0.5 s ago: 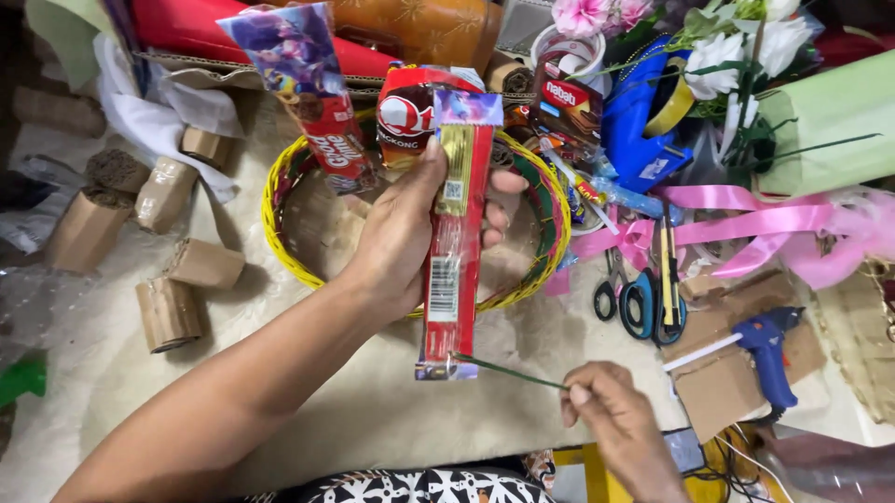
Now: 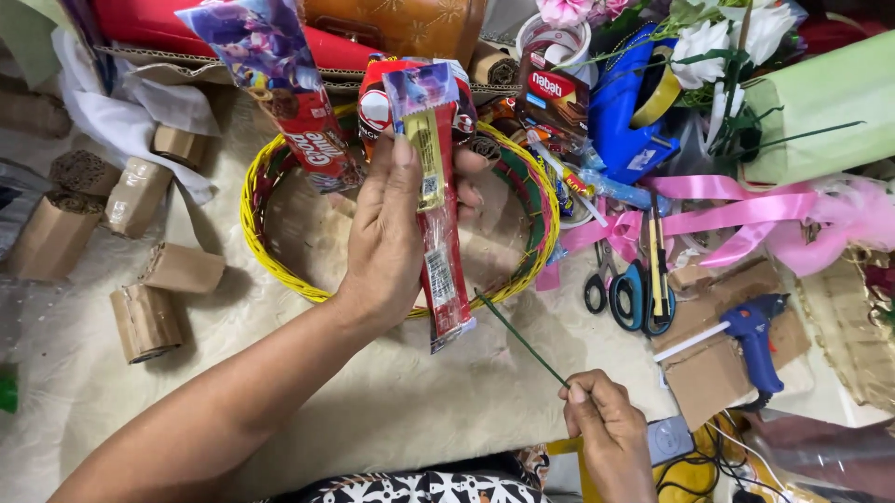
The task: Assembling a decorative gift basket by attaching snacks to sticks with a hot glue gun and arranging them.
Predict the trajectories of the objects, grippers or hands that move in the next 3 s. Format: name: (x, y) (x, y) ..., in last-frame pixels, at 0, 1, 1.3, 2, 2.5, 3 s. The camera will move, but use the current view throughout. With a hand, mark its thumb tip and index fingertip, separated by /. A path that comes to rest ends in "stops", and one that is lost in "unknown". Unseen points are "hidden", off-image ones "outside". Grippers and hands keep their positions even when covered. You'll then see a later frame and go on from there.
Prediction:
long red snack packet with purple top: (435, 207) (455, 227) (458, 233) (469, 250) (454, 229) (461, 233)
thin green stick: (526, 342) (495, 350) (486, 337) (479, 321) (468, 305) (474, 304)
left hand: (405, 148)/(450, 132) (422, 187)/(474, 177) (424, 197)/(470, 184) (437, 211)/(479, 200) (411, 200)/(462, 187) (427, 202)/(476, 181)
right hand: (574, 387)/(563, 403) (528, 389)/(520, 409) (517, 384)/(507, 404) (494, 371)/(486, 396) (485, 380)/(473, 402) (484, 369)/(468, 386)

